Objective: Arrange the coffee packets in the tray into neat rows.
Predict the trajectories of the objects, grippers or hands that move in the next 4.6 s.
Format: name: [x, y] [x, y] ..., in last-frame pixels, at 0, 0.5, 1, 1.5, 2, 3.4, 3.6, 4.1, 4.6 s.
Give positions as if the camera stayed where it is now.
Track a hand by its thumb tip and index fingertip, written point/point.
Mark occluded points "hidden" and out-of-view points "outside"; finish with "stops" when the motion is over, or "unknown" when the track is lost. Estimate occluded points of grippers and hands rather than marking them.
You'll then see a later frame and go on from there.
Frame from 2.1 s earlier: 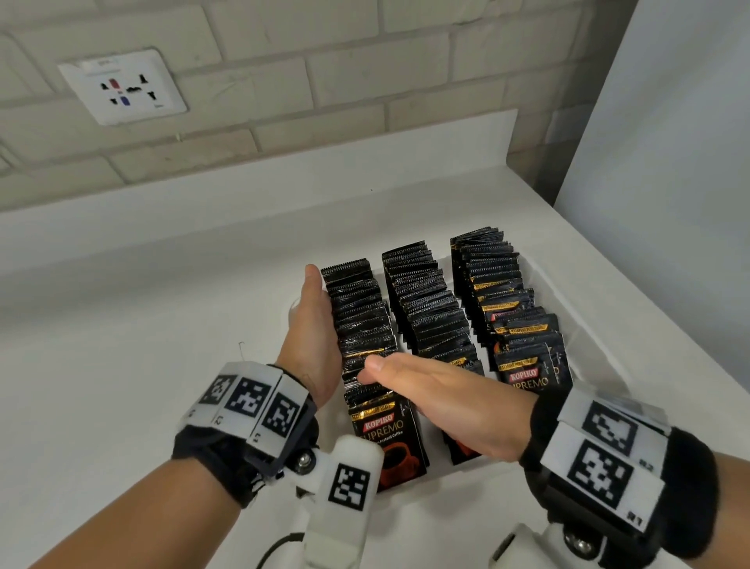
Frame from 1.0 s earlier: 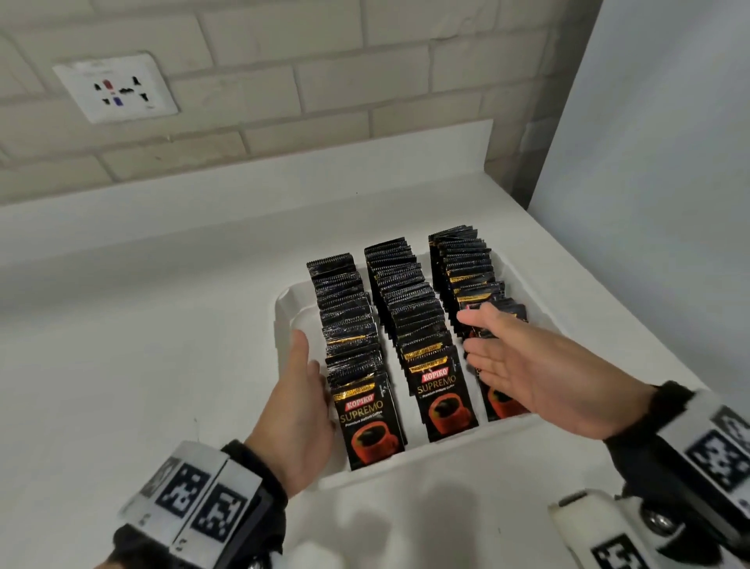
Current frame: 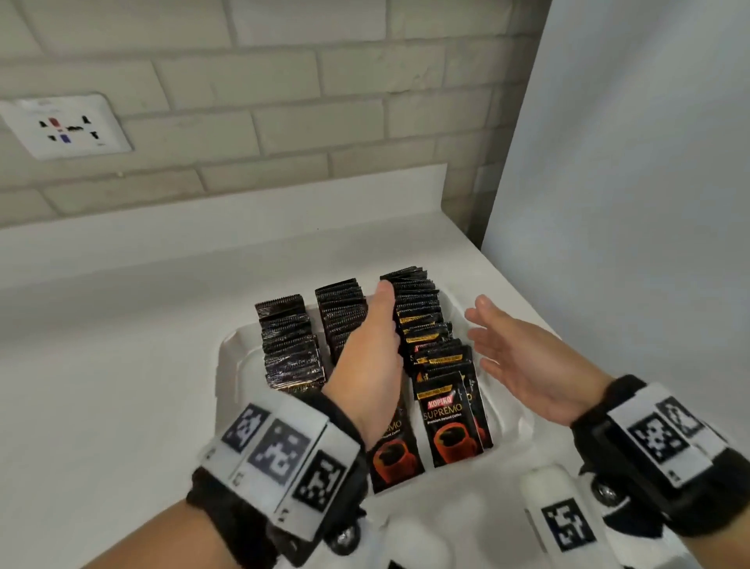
row of black coffee packets: [434, 358] [448, 354] [447, 352] [438, 346] stops
left hand: [395, 285]/[422, 304] [437, 294]/[415, 307] [431, 295]/[403, 312] [421, 267]/[397, 292] [406, 272]/[386, 292] [394, 268]/[373, 288] [393, 269]/[379, 287] [389, 259]/[386, 290] [405, 248]/[409, 278]
right hand: [474, 303]/[442, 310] [458, 325]/[421, 329] [460, 301]/[438, 320] [437, 261]/[411, 283] [429, 267]/[404, 281] [420, 264]/[396, 286] [419, 267]/[401, 288] [426, 261]/[401, 281] [468, 318]/[449, 324]

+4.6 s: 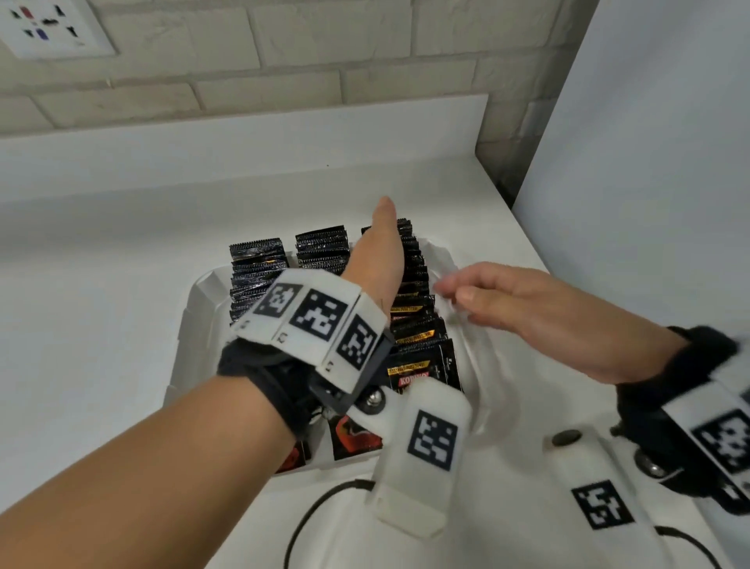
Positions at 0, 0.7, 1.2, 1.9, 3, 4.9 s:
row of black coffee packets: [412, 317] [410, 312] [411, 312] [416, 323] [419, 324] [390, 324]
left hand: [392, 194]/[403, 232] [409, 325]/[414, 310] [432, 381]/[444, 388] [430, 328]/[413, 290] [413, 263]/[384, 273] [103, 378]/[139, 375]
right hand: [450, 290]/[425, 294] [418, 385]/[405, 408] [432, 397]/[408, 413] [445, 287]/[432, 265] [448, 256]/[424, 283] [438, 222]/[427, 260]

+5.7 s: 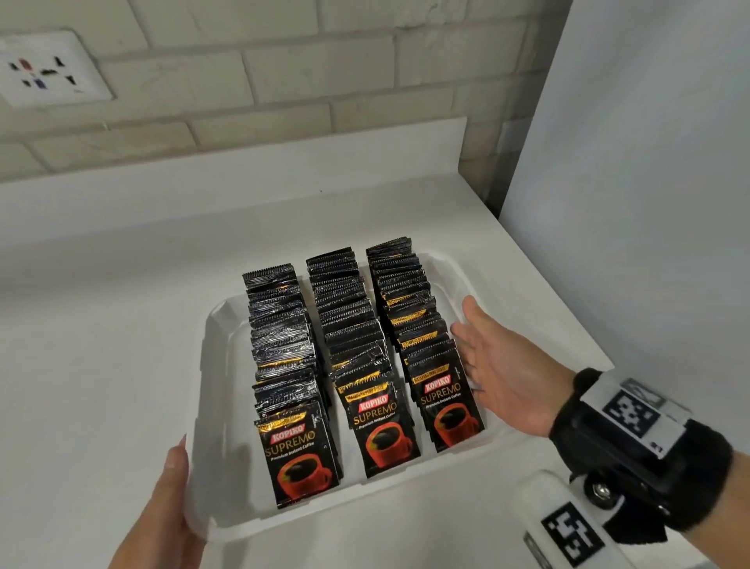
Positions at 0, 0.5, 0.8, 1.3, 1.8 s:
white plastic tray: [352, 375] [355, 377] [354, 375] [354, 373] [343, 348]
right hand: [463, 293]/[446, 319] [467, 269]/[459, 298] [477, 268]/[456, 280] [499, 413]/[497, 357] [488, 370]/[479, 324]

